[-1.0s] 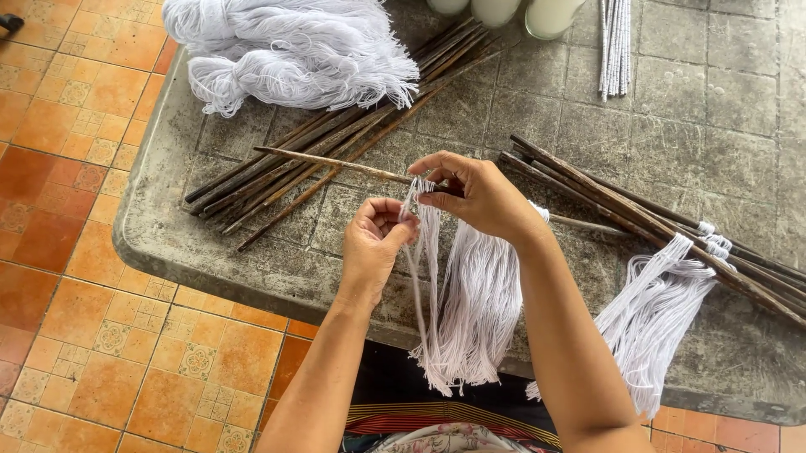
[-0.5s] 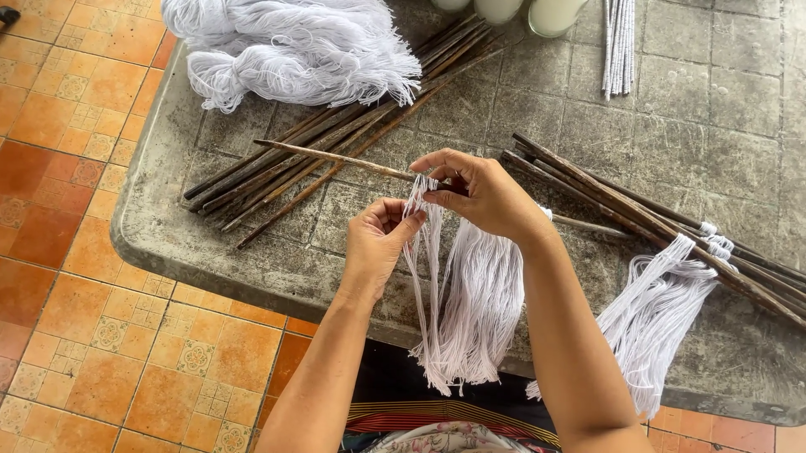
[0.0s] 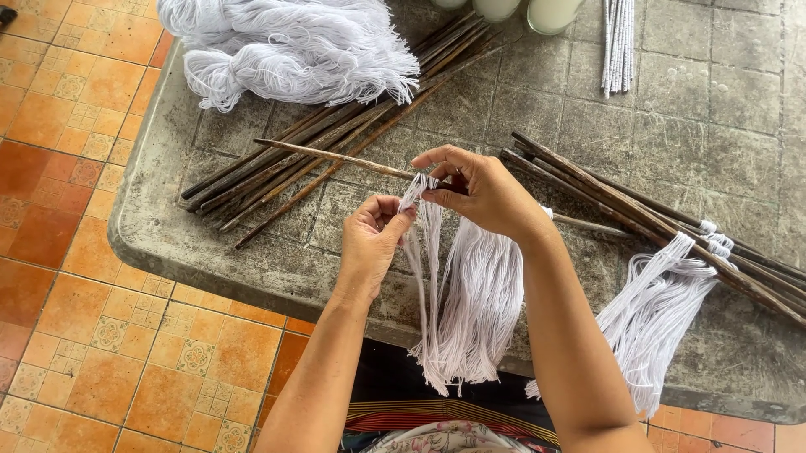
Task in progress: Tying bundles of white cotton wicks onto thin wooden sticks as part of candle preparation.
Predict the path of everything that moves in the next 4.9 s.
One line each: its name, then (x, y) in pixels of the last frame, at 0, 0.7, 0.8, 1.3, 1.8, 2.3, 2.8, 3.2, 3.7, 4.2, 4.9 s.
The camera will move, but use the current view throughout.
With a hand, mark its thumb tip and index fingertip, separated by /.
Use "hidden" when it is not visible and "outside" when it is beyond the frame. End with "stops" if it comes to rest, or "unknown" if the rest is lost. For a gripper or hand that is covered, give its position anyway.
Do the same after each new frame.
light brown pointed wooden stick: (441, 184) (441, 186) (442, 184) (444, 183) (444, 183) (444, 185) (447, 184) (448, 184) (449, 185) (450, 193) (454, 198)
small bundle of white wicks: (424, 276) (422, 276) (423, 275) (421, 274) (419, 274) (420, 276) (418, 275) (422, 275) (429, 278) (413, 278) (411, 288)
left hand: (415, 210)/(409, 208) (420, 215)/(410, 209) (423, 216)/(412, 203) (425, 207)/(418, 209) (430, 217)/(417, 200) (431, 218)/(427, 200) (426, 210)/(424, 215) (439, 216)/(433, 213) (453, 230)/(455, 227) (411, 204)/(407, 203) unknown
right hand: (424, 196)/(418, 164) (431, 199)/(427, 166) (433, 198)/(428, 168) (437, 197)/(429, 166) (437, 196)/(429, 165) (435, 198)/(429, 166) (439, 200)/(432, 163) (436, 197)/(432, 163) (448, 163)/(428, 165) (452, 207)/(429, 173) (441, 215)/(437, 203)

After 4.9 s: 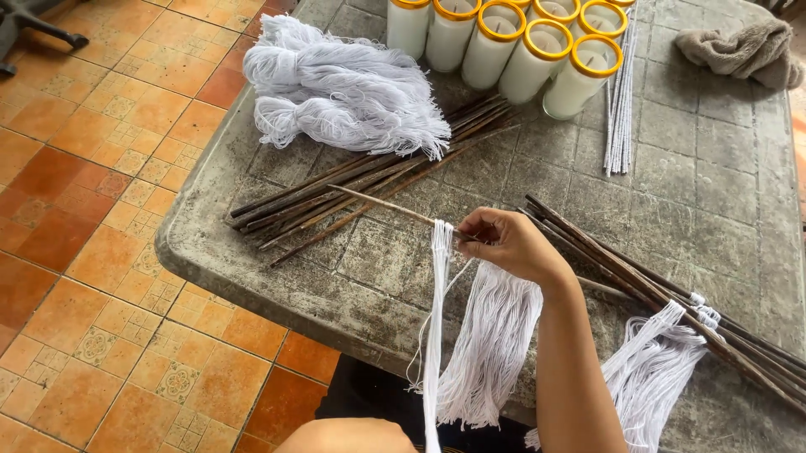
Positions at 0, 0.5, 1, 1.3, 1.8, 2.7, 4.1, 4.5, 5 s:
light brown pointed wooden stick: (472, 238) (468, 242) (461, 245) (464, 243) (472, 237) (471, 241) (452, 250) (477, 268) (422, 255)
long dark brown wooden stick: (366, 205) (366, 205) (397, 234) (389, 249) (230, 300) (215, 286) (360, 270) (202, 285) (302, 321)
thin gray-brown wooden stick: (397, 174) (397, 174) (389, 183) (384, 200) stops
small bundle of white wicks: (426, 313) (425, 319) (424, 320) (426, 317) (427, 316) (426, 320) (439, 311) (283, 221) (421, 316)
thick bundle of white wicks: (491, 340) (486, 344) (485, 342) (486, 339) (489, 337) (482, 346) (486, 352) (485, 358) (478, 359)
right hand: (459, 252)/(457, 240) (447, 258)/(447, 243) (446, 261)/(445, 247) (449, 257)/(447, 244) (458, 249)/(452, 233) (460, 251)/(449, 233) (445, 257)/(442, 243) (456, 267)/(451, 258) (476, 294)/(431, 247)

